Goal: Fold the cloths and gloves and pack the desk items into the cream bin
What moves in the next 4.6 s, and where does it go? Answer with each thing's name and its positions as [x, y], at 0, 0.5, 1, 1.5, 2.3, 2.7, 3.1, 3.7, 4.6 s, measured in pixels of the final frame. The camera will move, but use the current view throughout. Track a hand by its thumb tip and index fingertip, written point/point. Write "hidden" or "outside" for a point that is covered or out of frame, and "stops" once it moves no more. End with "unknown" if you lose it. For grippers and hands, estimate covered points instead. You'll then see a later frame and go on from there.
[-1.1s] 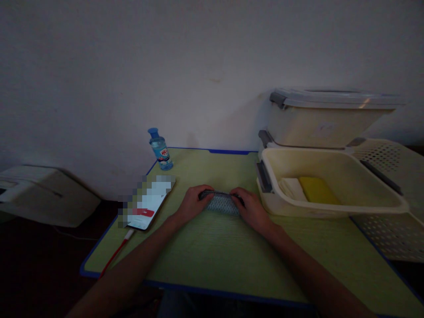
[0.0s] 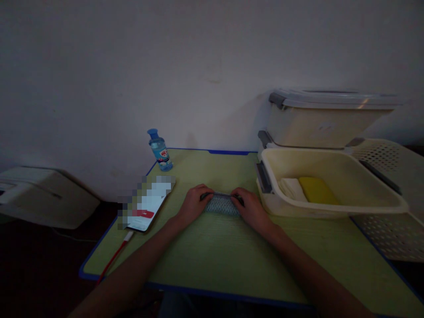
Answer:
left hand: [212, 194]/[216, 194] [212, 194]/[215, 195] [212, 195]/[215, 195] [212, 195]/[215, 195] [211, 195]/[213, 194] [210, 194]/[213, 195] [211, 194]/[215, 195] [222, 205]/[224, 196] [228, 217]/[225, 193]
right hand: [233, 198]/[230, 199] [233, 198]/[230, 200] [232, 199]/[230, 200] [233, 199]/[230, 200] [232, 198]/[231, 200] [232, 197]/[230, 199] [233, 195]/[231, 198] [234, 194]/[231, 197] [220, 210]/[220, 190]

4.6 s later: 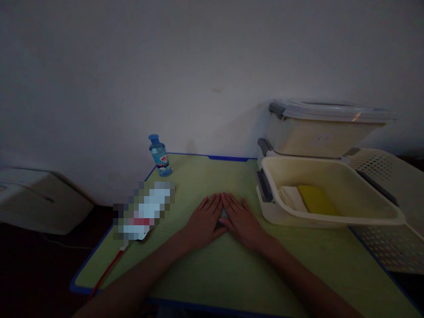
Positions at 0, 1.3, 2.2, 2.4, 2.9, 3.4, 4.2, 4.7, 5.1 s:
grey-green mesh cloth: [223, 215] [227, 214] [341, 160] [346, 152] hidden hidden [279, 201] [277, 201] [280, 196]
left hand: [228, 226]/[225, 200] [217, 223]/[227, 221] [337, 201]/[328, 188] [301, 203]/[305, 190] [291, 213]/[300, 212] [290, 212]/[304, 211] [288, 211]/[305, 211] [287, 210]/[304, 210] [284, 219]/[301, 215]
right hand: [219, 218]/[220, 197] [238, 217]/[229, 203] [353, 159]/[332, 152] [348, 148]/[339, 144] unknown

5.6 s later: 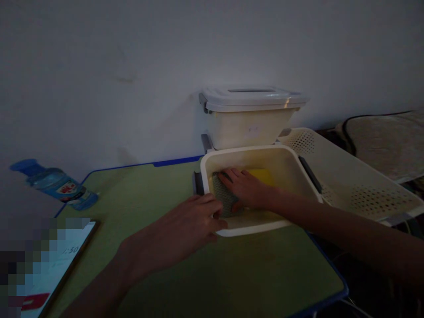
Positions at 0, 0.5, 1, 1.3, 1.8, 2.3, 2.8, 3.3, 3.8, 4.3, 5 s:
small blue-capped bottle: [58, 185] [58, 185] [58, 185] [58, 185] [58, 185] [58, 185] [58, 185] [58, 185] [57, 188] [72, 186] [145, 203]
left hand: [221, 235]/[226, 234] [226, 234]/[222, 237] [227, 238]/[223, 242] [228, 235]/[222, 241] [223, 231]/[219, 235] [212, 231]/[220, 222] [19, 147]/outside [10, 160]/[39, 162] [27, 160]/[46, 162] [2, 122]/[42, 144] [102, 147]/[128, 161]
right hand: [231, 204]/[219, 177] [229, 205]/[219, 177] [238, 207]/[224, 186] [251, 200]/[241, 187] [273, 225]/[262, 231] [265, 226]/[254, 218] [203, 279]/[189, 264] [141, 266]/[141, 266] [154, 253]/[151, 256] [155, 249]/[150, 250] [157, 232]/[146, 226]

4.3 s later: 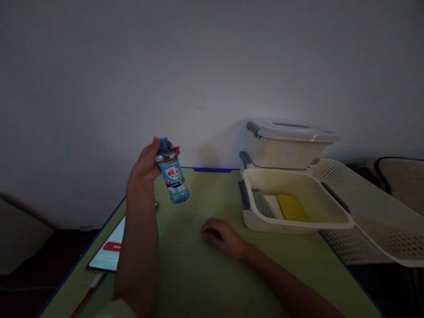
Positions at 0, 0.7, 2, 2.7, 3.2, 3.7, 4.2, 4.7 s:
small blue-capped bottle: [172, 172] [212, 194] [218, 210] [212, 210] [228, 215] [209, 198] [248, 211] [295, 185]
left hand: [159, 131]/[167, 144] [213, 152]/[217, 162] [231, 191]/[227, 191] [227, 216]/[222, 216] [233, 230]/[223, 218] [224, 213]/[208, 205] [247, 231]/[233, 210] [269, 202]/[273, 178]
right hand: [206, 234]/[202, 235] [222, 216]/[206, 213] [223, 231]/[207, 224] [206, 258]/[200, 227] [204, 248]/[200, 226] [227, 234]/[242, 190] [284, 204]/[278, 191] [346, 185]/[336, 173]

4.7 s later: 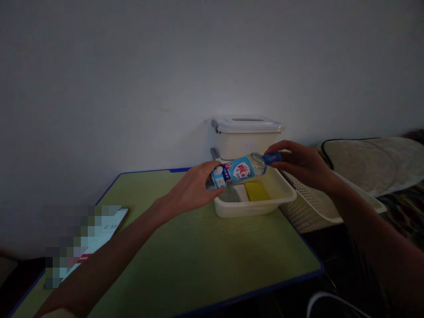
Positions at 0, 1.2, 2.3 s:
small blue-capped bottle: [241, 170] [246, 191] [244, 192]
left hand: [221, 187]/[223, 166] [228, 202]/[234, 192] [225, 204]/[228, 195]
right hand: [270, 163]/[267, 155] [266, 186]/[262, 185] [266, 190]/[262, 187]

